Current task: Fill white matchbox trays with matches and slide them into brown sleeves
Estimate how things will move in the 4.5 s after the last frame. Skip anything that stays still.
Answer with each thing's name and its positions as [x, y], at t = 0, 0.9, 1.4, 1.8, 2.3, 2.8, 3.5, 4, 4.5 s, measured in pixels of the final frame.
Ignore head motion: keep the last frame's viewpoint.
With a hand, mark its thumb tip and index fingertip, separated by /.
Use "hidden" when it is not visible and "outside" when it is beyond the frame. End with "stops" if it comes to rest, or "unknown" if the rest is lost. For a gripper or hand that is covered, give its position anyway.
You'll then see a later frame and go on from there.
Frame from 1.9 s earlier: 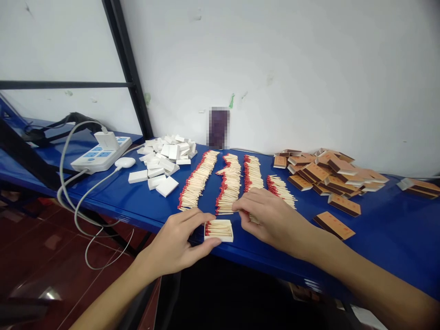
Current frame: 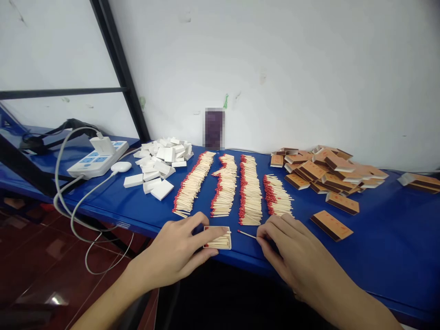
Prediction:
white matchbox tray: [217, 237] [217, 237] [216, 237] [218, 239] [221, 237] [236, 250] [242, 244] [241, 239] [244, 239]
a few red-tipped matches: hidden hidden hidden hidden [250, 223] [245, 225] [249, 225] [240, 235] hidden
left hand: [212, 247]/[226, 229] [215, 251]/[214, 227] [216, 253]/[215, 237] [216, 251]/[212, 235] [218, 249]/[221, 221] [231, 257]/[227, 247] [237, 254]/[228, 242] [237, 251]/[233, 237] [242, 254]/[240, 239]
right hand: [261, 233]/[262, 245] [240, 238]/[229, 238] [235, 246]/[225, 246] [268, 231]/[260, 227] [261, 226]/[258, 227] [260, 225]/[260, 233] [263, 225]/[260, 234] [258, 241]/[252, 254] [266, 240]/[258, 250]

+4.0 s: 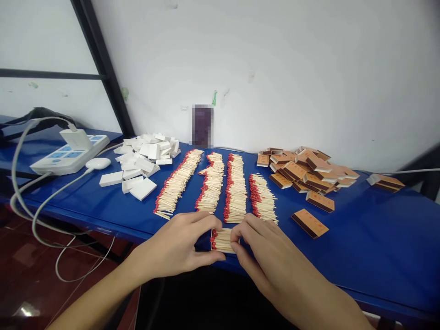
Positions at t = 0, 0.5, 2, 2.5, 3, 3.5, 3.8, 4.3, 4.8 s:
left hand: [219, 253]/[216, 239] [224, 257]/[223, 241] stops
right hand: [240, 243]/[234, 256] [248, 242]/[240, 252] [273, 222]/[270, 221] [272, 220]/[271, 224] [273, 221]/[274, 228] [276, 225]/[275, 233] [279, 225]/[275, 233] [277, 225]/[271, 232] [276, 224]/[269, 227]

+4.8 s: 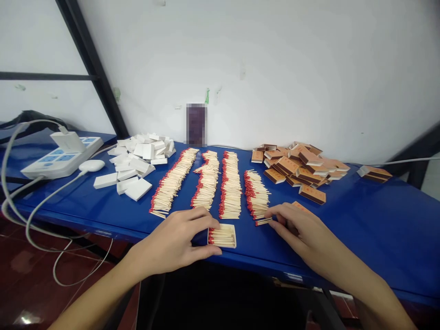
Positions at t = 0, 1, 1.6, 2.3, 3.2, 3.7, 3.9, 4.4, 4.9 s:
white matchbox tray: [222, 236] [222, 236] [222, 236] [222, 236] [224, 238] [226, 238] [226, 239] [225, 237] [216, 243]
brown matchbox sleeve: [304, 209] [304, 209] [304, 209] [304, 209] [298, 214] [295, 221] [256, 246] [249, 243] [233, 247]
small bunch of red-tipped matches: [263, 221] [258, 225] [256, 228] [221, 230] hidden hidden hidden hidden hidden
left hand: [220, 252]/[221, 235] [220, 253]/[219, 234] [220, 252]/[219, 233] [220, 251]/[224, 224] [222, 247]/[230, 224] [224, 246]/[219, 239] [225, 253]/[220, 237] [222, 249]/[225, 241] [225, 265]/[229, 231]
right hand: [270, 218]/[264, 221] [266, 222]/[265, 229] [264, 225]/[267, 233] [233, 229]/[230, 238] [303, 219]/[303, 211] [301, 229]/[298, 217] [270, 254]/[258, 244] [260, 249]/[253, 243] [244, 260]/[238, 250]

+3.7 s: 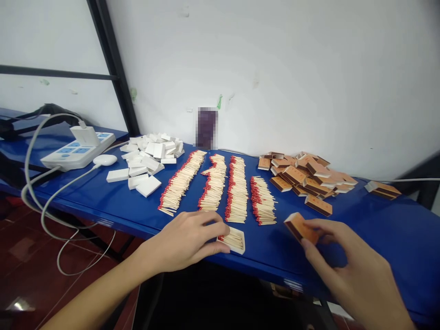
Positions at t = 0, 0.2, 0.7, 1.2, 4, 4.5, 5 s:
white matchbox tray: [232, 240] [231, 241] [231, 239] [222, 244] hidden hidden hidden
brown matchbox sleeve: [301, 229] [262, 250] [255, 246] [239, 249] [388, 178] [394, 182] [394, 182]
left hand: [230, 247]/[225, 240] [230, 254]/[225, 238] [228, 250]/[230, 243] [231, 265]/[235, 234] unknown
right hand: [306, 238]/[304, 226] [275, 259]/[264, 248] [264, 254]/[258, 247] [249, 263]/[243, 253] [392, 168]/[398, 162] [352, 197]/[352, 199] [321, 211]/[324, 203]

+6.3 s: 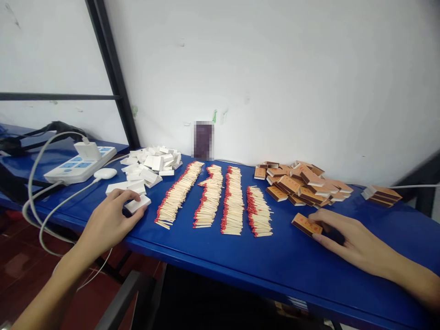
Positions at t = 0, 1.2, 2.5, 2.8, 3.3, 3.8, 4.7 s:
brown matchbox sleeve: [307, 225] [319, 218] stops
white matchbox tray: [137, 204] [241, 248] [245, 258] [238, 256] stops
left hand: [146, 205]/[140, 203] [252, 231]/[245, 246] [239, 268]/[245, 247] [238, 270]/[230, 250] stops
right hand: [312, 229]/[308, 226] [254, 263]/[252, 259] [278, 227]/[275, 230] [272, 237]/[272, 245] [270, 233]/[266, 236] [269, 234]/[264, 237] [269, 234]/[261, 238]

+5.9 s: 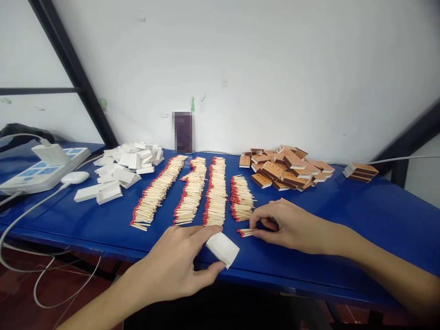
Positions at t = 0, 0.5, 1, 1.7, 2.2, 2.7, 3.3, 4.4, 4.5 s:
white matchbox tray: [223, 249] [226, 248] [228, 247] [228, 248] [229, 244] stops
small bunch of red-tipped matches: [247, 233] [248, 234] [243, 229] [227, 254] [227, 250] stops
left hand: [217, 260]/[224, 232] [214, 256]/[222, 233] [220, 260]/[216, 239] [222, 260]/[217, 243] [220, 253]/[225, 244] [220, 252]/[222, 246] [220, 252]/[224, 244] [219, 252]/[223, 248] [218, 251]/[223, 248]
right hand: [254, 233]/[257, 237] [258, 234]/[262, 240] [251, 231]/[253, 236] [241, 251]/[246, 258] [246, 238]/[243, 246] [255, 221]/[251, 218] [257, 220]/[255, 225] [259, 224]/[252, 227] [259, 224]/[251, 227]

